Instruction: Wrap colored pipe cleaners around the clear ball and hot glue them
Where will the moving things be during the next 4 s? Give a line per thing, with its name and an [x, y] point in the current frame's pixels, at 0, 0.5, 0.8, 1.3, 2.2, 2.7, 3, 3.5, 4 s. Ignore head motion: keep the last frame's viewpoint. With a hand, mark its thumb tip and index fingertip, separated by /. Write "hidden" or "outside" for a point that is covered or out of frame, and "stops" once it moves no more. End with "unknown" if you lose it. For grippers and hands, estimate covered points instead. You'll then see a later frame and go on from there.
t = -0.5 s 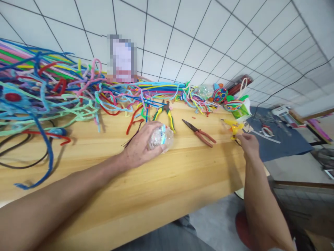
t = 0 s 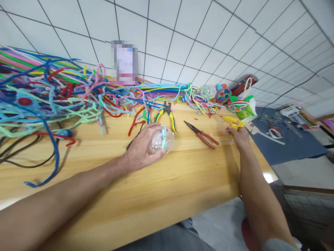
yellow hot glue gun: [234, 123] [220, 121] stops
red-handled needle-nose pliers: [202, 135] [202, 135] [202, 135] [202, 135] [201, 140] [202, 142] [196, 133] stops
right hand: [228, 126]/[227, 128] [218, 127]/[220, 129] [215, 137]/[215, 132] [192, 140]/[192, 141] [185, 122]/[181, 120] [190, 122]/[186, 118] [191, 115]/[191, 115] [189, 111]/[191, 111] [193, 117]/[192, 114]

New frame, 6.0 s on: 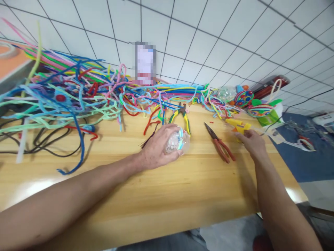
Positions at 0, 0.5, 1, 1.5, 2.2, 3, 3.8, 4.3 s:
yellow hot glue gun: hidden [238, 128] [217, 138] [211, 140] [212, 144] [213, 144] [213, 145] hidden

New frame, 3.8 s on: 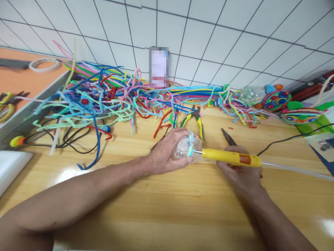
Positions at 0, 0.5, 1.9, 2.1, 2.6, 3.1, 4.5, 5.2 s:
yellow hot glue gun: [231, 158] hidden [215, 167] [214, 167] [214, 166] [213, 169] [215, 165] [214, 166]
left hand: [191, 160]/[194, 134] [189, 157]/[191, 132] stops

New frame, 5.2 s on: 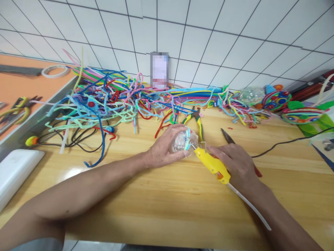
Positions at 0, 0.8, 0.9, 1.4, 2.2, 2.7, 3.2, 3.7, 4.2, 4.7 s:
right hand: [212, 162]/[206, 147] [215, 167]/[207, 147] [214, 166]/[207, 148] [212, 164]/[206, 148] [212, 165]/[206, 150] [216, 170]/[208, 152] [214, 167]/[206, 151] [214, 169]/[206, 152] [213, 165]/[206, 151] [213, 163]/[206, 151]

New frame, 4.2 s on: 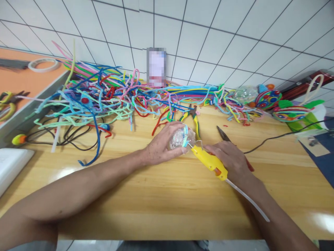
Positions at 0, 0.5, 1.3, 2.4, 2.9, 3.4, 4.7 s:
yellow hot glue gun: [210, 162] [212, 160] [210, 161] hidden [274, 142] stops
left hand: [185, 151]/[188, 127] [184, 150]/[187, 127] [184, 151]/[187, 127] [182, 148]/[185, 128] [181, 148]/[183, 129] [184, 154]/[189, 133] [186, 157]/[193, 138]

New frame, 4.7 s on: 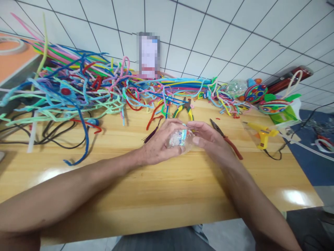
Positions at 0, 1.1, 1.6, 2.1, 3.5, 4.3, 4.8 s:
clear ball with blue and green pipe cleaner band: [180, 138] [178, 134] [180, 135] [180, 135] [180, 135] [178, 132] [177, 132]
left hand: [183, 149]/[189, 131] [183, 144]/[184, 121] [182, 146]/[185, 122] [183, 147]/[186, 122] [182, 145]/[185, 122] [179, 131]/[179, 116] [180, 138]/[180, 117]
right hand: [192, 138]/[187, 125] [177, 150]/[187, 127] [178, 147]/[184, 126] [177, 146]/[185, 125] [178, 145]/[184, 125] [178, 145]/[186, 119] [177, 146]/[186, 121]

